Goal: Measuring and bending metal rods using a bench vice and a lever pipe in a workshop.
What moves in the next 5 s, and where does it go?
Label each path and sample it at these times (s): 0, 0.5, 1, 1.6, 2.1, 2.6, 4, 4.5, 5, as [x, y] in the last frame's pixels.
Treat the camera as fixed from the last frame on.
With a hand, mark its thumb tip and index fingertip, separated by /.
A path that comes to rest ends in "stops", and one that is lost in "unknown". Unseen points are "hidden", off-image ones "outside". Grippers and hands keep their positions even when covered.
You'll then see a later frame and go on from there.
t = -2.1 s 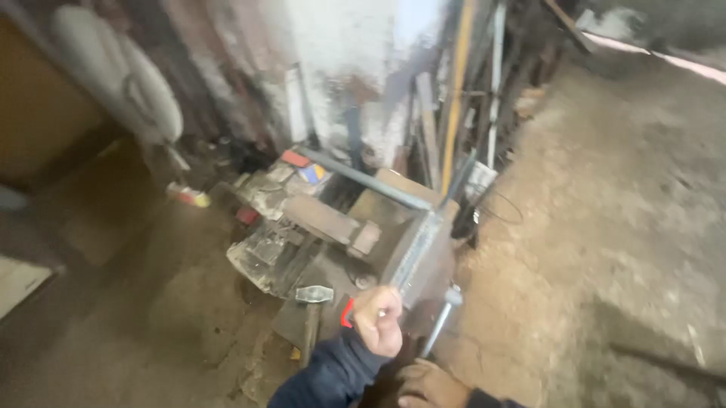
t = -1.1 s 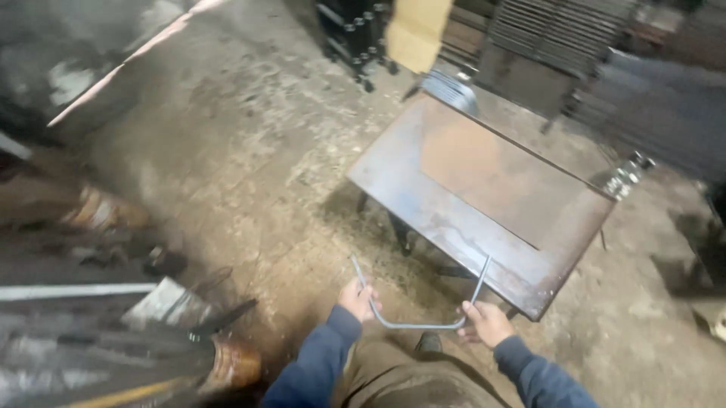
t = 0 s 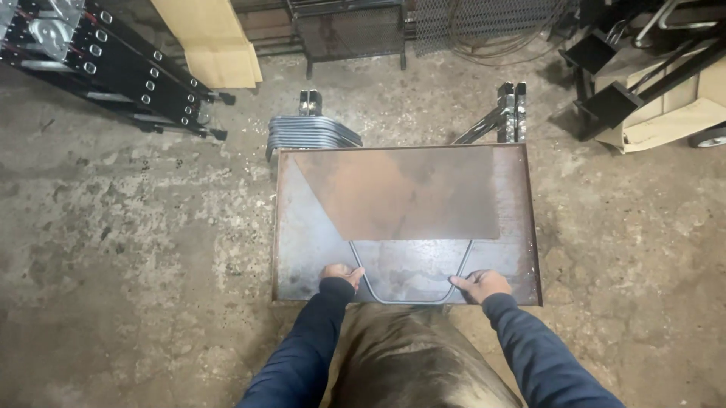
U-shaped bent metal rod: [410, 303] [405, 284] [408, 234] [415, 229] [414, 225] [415, 226] [305, 98] [314, 103] hidden
left hand: [363, 272]/[356, 283] [364, 268]/[355, 277] [372, 217]/[362, 221] [371, 207]/[367, 213] [372, 203]/[367, 209] [370, 202]/[366, 209] [286, 97]/[289, 98] [296, 101]/[296, 104] [239, 182]/[236, 162]
right hand: [450, 279]/[469, 294] [445, 268]/[457, 270] [446, 218]/[454, 224] [449, 211]/[457, 218] [450, 209]/[458, 217] [449, 209]/[457, 218] [401, 293]/[413, 297] unknown

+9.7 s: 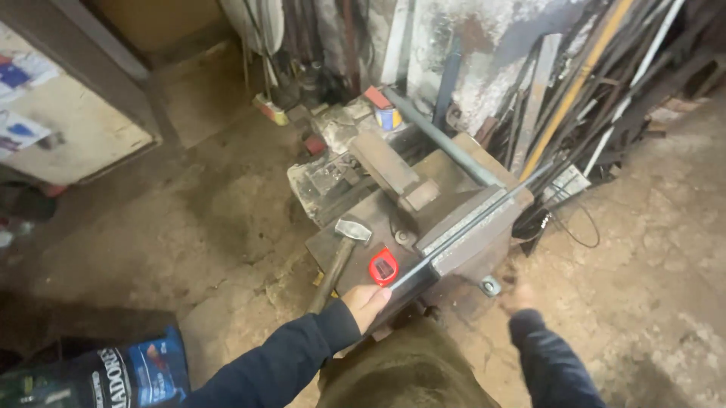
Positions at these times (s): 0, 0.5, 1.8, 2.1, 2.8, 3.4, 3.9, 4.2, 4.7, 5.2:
long thin metal rod: [471, 223] [475, 218] [457, 255] [457, 255] [484, 256] [493, 270] stops
red tape measure: [383, 267] [383, 267] [375, 286] [402, 290] [402, 290] [402, 290] [427, 361] [405, 403] [328, 389] [333, 352]
steel vice handle bar: [491, 288] [487, 290] [529, 283] [529, 283] [470, 346] [589, 310] stops
left hand: [387, 294]/[380, 310] [391, 288]/[387, 303] [385, 303]/[364, 265] [419, 323]/[403, 308] [434, 285]/[421, 284] [356, 290]/[349, 287] [424, 349]/[416, 315] [420, 401]/[404, 348] [341, 380]/[335, 359] [352, 347]/[344, 329]
right hand: [502, 274]/[512, 262] [463, 303]/[472, 284] [565, 217]/[593, 201] [576, 224]/[587, 227] [405, 407]/[407, 385] [635, 278]/[601, 283] [441, 335]/[436, 315] [423, 390]/[430, 374] [444, 294]/[439, 298] [446, 283]/[442, 295]

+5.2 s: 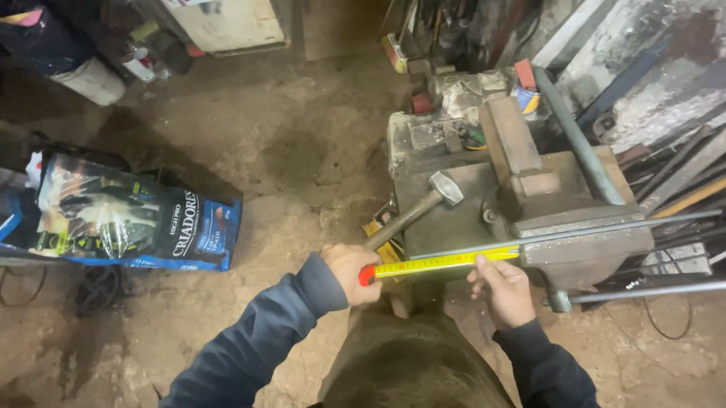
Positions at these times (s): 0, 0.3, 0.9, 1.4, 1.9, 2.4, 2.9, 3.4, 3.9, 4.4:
long thin metal rod: [558, 237] [558, 237] [526, 226] [540, 228] stops
red tape measure: [366, 275] [383, 278] [401, 244] [401, 244] [401, 244] [401, 244] [417, 320] [385, 325] [338, 289] [351, 273]
steel vice handle bar: [647, 292] [647, 292] [647, 292] [588, 324] [553, 316] [639, 277] stops
left hand: [378, 285]/[374, 268] [393, 290]/[388, 255] [457, 250]/[448, 237] [456, 249]/[454, 243] [462, 248]/[451, 244] [370, 228]/[360, 224] [420, 326]/[425, 287] [395, 343]/[397, 310] [345, 293]/[343, 284] [358, 280]/[351, 272]
right hand: [483, 260]/[475, 271] [451, 309]/[451, 318] [668, 284]/[638, 280] [494, 362]/[489, 318] [444, 342]/[454, 324] [632, 274]/[629, 273] [429, 327]/[437, 322] [434, 318]/[440, 315] [473, 254]/[464, 257] [486, 263]/[475, 263]

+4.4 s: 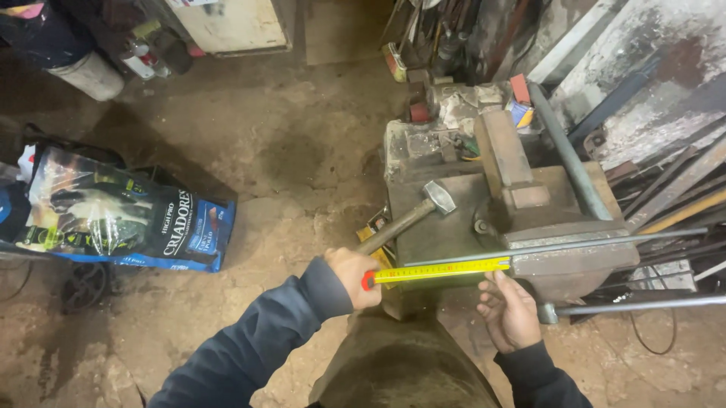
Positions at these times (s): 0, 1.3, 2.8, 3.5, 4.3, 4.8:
long thin metal rod: [554, 247] [569, 253] [578, 237] stops
red tape measure: [368, 280] [420, 258] [443, 274] [418, 361] [385, 298] [434, 258]
steel vice handle bar: [641, 305] [652, 308] [673, 314] [673, 314] [673, 314] [629, 277]
left hand: [376, 287]/[369, 279] [487, 263]/[482, 260] [436, 291]/[431, 284] [414, 364]/[423, 336] [392, 295]/[393, 284] [420, 272]/[427, 247]
right hand: [501, 277]/[489, 276] outside/[666, 294] [555, 373]/[547, 368] [460, 333]/[462, 332] [505, 290]/[495, 285] [607, 268]/[634, 252]

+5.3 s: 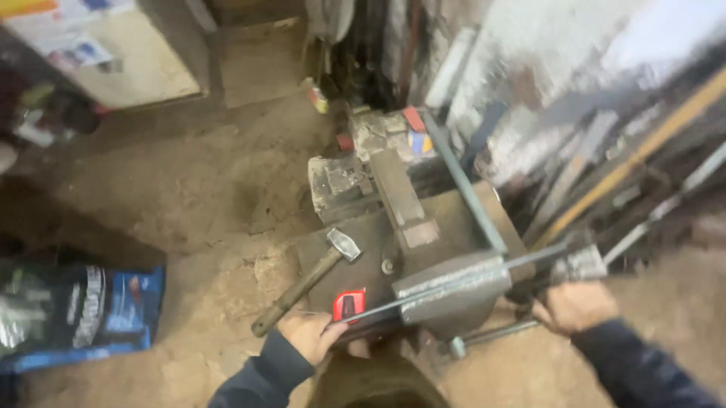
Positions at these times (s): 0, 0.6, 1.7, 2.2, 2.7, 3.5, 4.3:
long thin metal rod: [451, 284] [451, 284] [451, 284] [451, 284] [451, 284] [451, 284] [334, 172]
grey steel lever pipe: [463, 184] [481, 179] [612, 383] outside [277, 404] [325, 351] [268, 315]
steel vice handle bar: [522, 326] [535, 320] stops
left hand: [347, 324]/[329, 328] [353, 309]/[336, 314] outside/[406, 391] unknown
right hand: [534, 307]/[558, 307] [502, 237]/[514, 230] outside [365, 383]/[364, 378] [320, 361]/[324, 362] [288, 383]/[294, 381] [251, 394]/[256, 388]

